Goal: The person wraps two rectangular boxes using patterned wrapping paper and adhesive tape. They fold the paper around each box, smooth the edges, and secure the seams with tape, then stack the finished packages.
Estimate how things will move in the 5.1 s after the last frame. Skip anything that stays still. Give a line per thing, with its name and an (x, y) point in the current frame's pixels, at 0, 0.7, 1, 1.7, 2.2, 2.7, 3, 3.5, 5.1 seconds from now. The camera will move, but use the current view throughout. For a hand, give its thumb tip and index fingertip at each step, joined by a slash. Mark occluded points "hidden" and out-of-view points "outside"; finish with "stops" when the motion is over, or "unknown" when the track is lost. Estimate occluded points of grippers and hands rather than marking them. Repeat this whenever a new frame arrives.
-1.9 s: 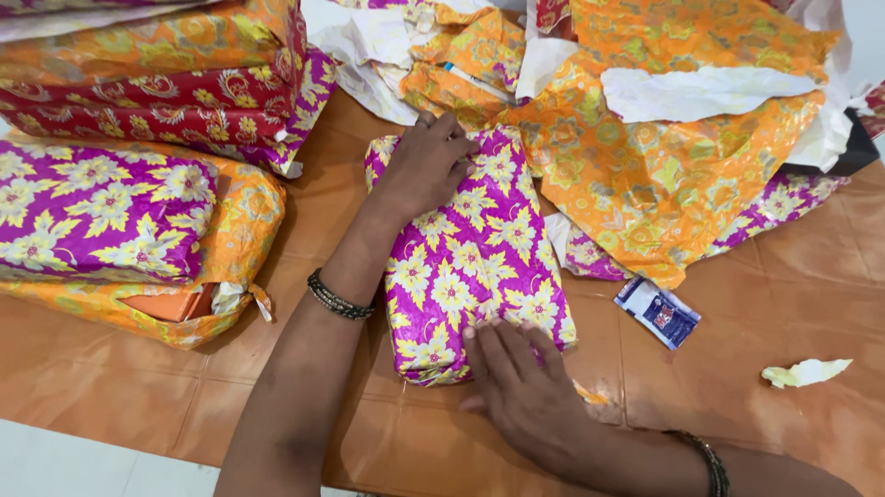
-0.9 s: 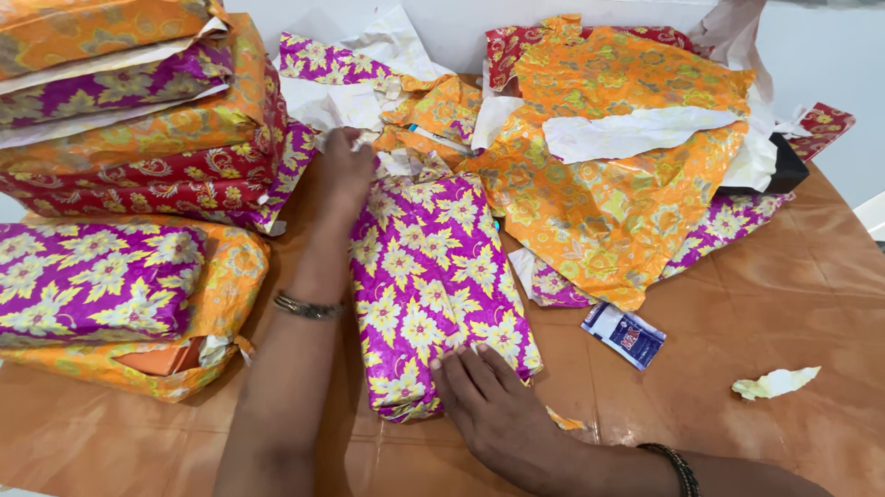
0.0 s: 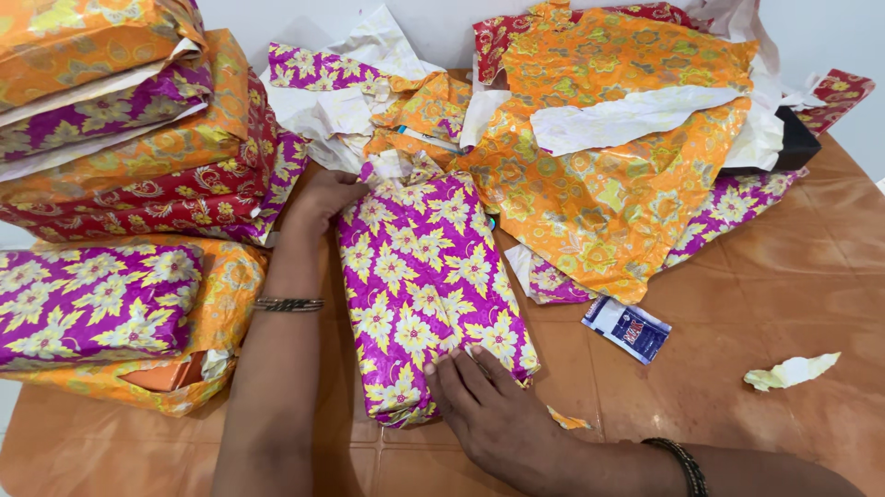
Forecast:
purple floral wrapped box: (429, 293) (431, 294) (434, 293) (426, 296) (416, 308) (476, 211) (472, 229) (462, 239) outside
left hand: (372, 187)/(364, 186) (396, 171)/(381, 190) (412, 181)/(397, 170) (428, 184)/(423, 177) (397, 198)/(388, 204) (308, 224)/(356, 206) (334, 231)/(377, 226) (321, 245)/(353, 233) unknown
right hand: (460, 419)/(434, 367) (458, 415)/(435, 366) (453, 413)/(434, 364) (451, 416)/(425, 369) (492, 401)/(456, 359) (620, 194)/(607, 165) (590, 225)/(574, 193) (579, 218)/(570, 189) outside

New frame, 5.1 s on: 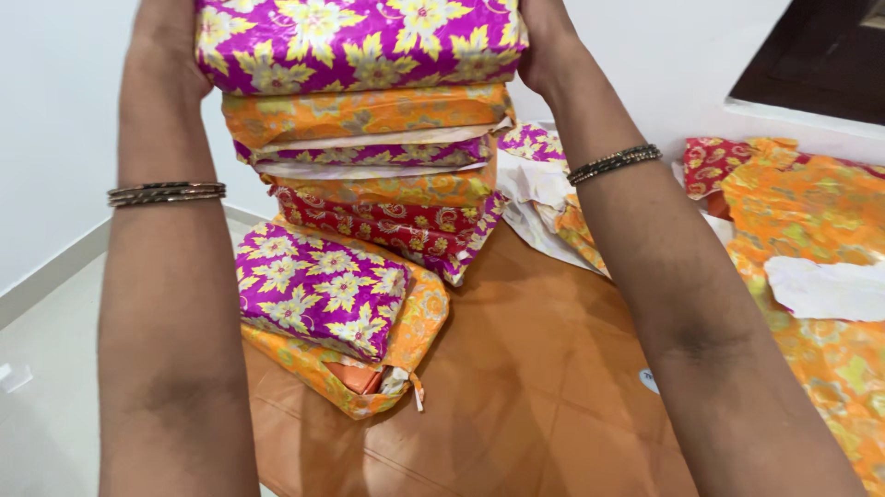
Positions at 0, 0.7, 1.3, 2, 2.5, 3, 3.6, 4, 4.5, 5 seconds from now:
purple floral wrapped box: (359, 39) (363, 35) (379, 60) stops
orange floral wrapping sheet with pale underside: (816, 262) (816, 262) (816, 262) (816, 262) (831, 310) (821, 305) (873, 304) outside (679, 294) (594, 393)
right hand: outside/(475, 1) (509, 19)/(491, 31) (513, 110)/(512, 103) (689, 449)/(679, 423) (749, 413)/(811, 360) (785, 401)/(850, 351) (860, 413)/(866, 402) outside (857, 406)/(828, 379) (766, 488)/(738, 430)

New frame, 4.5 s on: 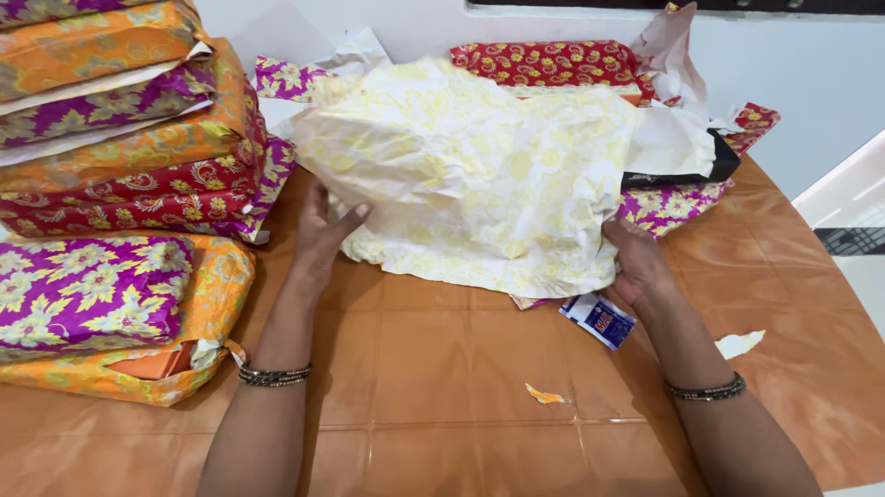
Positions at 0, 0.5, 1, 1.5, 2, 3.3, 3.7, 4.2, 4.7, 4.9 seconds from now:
orange floral wrapping sheet with pale underside: (470, 179) (411, 287) (418, 319) (426, 321) (425, 316) (410, 308) (407, 301) (451, 36) (409, 76) (409, 76)
red paisley wrapping sheet: (546, 65) (546, 65) (546, 65) (546, 65) (546, 57) (568, 47) outside (814, 27) (470, 307) (448, 312)
cream and orange sweets box: (608, 94) (608, 94) (608, 94) (608, 94) (608, 94) (551, 55) outside (785, 34) (522, 249) (478, 272)
left hand: (362, 207)/(335, 174) (286, 239)/(235, 203) (478, 326)/(449, 253) (489, 326)/(461, 258) (488, 326)/(460, 258) (462, 298)/(454, 290) (458, 261)/(453, 257) outside (431, 198)/(421, 197) (410, 255)/(391, 219)
right hand: (604, 221)/(587, 209) (555, 307)/(532, 273) (601, 248)/(597, 235) (533, 177)/(537, 128) (612, 167)/(594, 126) (532, 70)/(531, 18) outside (807, 200)/(816, 162) (547, 403)/(516, 389) (531, 436)/(483, 399)

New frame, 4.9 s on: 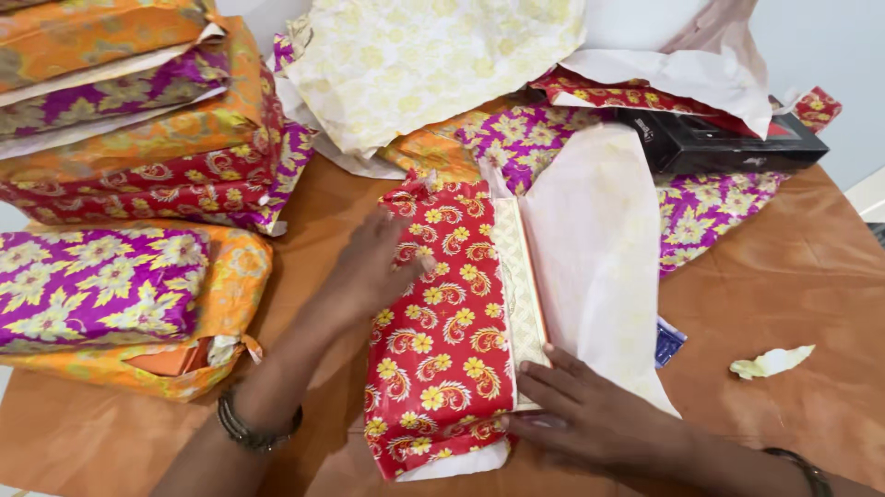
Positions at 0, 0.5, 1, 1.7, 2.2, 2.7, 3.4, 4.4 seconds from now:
red paisley wrapping sheet: (470, 320) (457, 330) (443, 350) (340, 333) (339, 350) (339, 350) (567, 331) (303, 344)
cream and orange sweets box: (517, 304) (514, 323) (505, 322) (461, 319) (456, 316) (447, 302) (443, 302) (399, 332)
blue and white glue sachet: (668, 341) (668, 341) (668, 341) (668, 341) (668, 341) (668, 341) hidden (409, 161)
left hand: (431, 258)/(409, 217) (438, 289)/(410, 238) (511, 367)/(500, 324) (325, 326)/(296, 279) (401, 289)/(379, 274) (387, 279)/(372, 252) (391, 276)/(369, 254) (442, 282)/(439, 226)
right hand: (558, 457)/(509, 419) (507, 287)/(514, 242) (509, 271)/(512, 239) (512, 271)/(518, 240) (524, 261)/(522, 253) (526, 258)/(530, 244) (661, 341)/(669, 322) (437, 142)/(429, 121)

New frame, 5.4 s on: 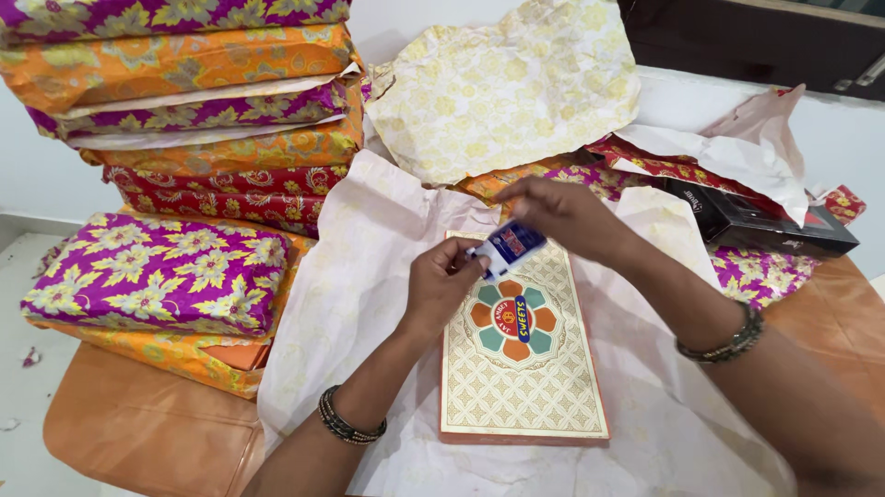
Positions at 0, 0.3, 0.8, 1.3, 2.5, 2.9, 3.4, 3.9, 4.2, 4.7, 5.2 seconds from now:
cream and orange sweets box: (517, 338) (517, 338) (512, 331) (511, 331) (506, 324) (508, 325) stops
blue and white glue sachet: (507, 248) (499, 273) (464, 234) (491, 233) (468, 424) (520, 435) (588, 289) (587, 326) (602, 423) (580, 427) (557, 431)
left hand: (488, 262)/(489, 251) (473, 264)/(479, 240) (468, 266)/(445, 233) stops
right hand: (517, 214)/(504, 217) (494, 245)/(472, 239) (474, 229)/(457, 226) (505, 229)/(492, 233) (483, 418)/(458, 412) (527, 441)/(508, 439) (612, 294)/(584, 289) (597, 328)/(574, 325) (611, 406)/(599, 412) (582, 440)/(564, 440) (563, 436)/(551, 430)

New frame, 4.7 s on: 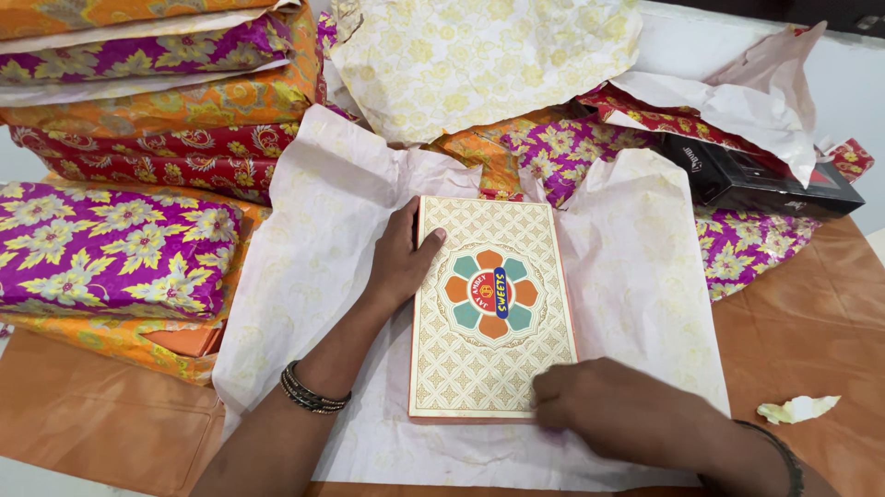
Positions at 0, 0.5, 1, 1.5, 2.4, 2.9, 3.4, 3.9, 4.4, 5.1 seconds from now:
red paisley wrapping sheet: (394, 345) (394, 345) (394, 345) (394, 345) (394, 345) (387, 323) (468, 332) (478, 328) (475, 330) (478, 342)
cream and orange sweets box: (492, 304) (494, 303) (491, 301) (491, 305) (488, 302) (489, 305) (535, 309) (555, 313) (544, 306) (556, 344)
blue and white glue sachet: (560, 418) (538, 425) (478, 222) (562, 261) (576, 298) (576, 296) (579, 302) (576, 303) (572, 299) (420, 209)
left hand: (441, 232)/(417, 199) (441, 230)/(418, 198) (437, 227)/(417, 196) (436, 228)/(418, 197) (282, 260)/(229, 220) (279, 266)/(249, 214) (498, 247)/(496, 198) (530, 271)/(517, 263) (490, 281)/(482, 227) (494, 283)/(486, 236)
right hand: (563, 422)/(544, 422) (543, 419)/(531, 413) (501, 223)/(479, 224) (560, 257)/(550, 240) (553, 271)/(558, 293) (549, 283)/(554, 296) (552, 287)/(558, 300) (548, 288)/(560, 306) (551, 279)/(554, 297) (433, 203)/(407, 199)

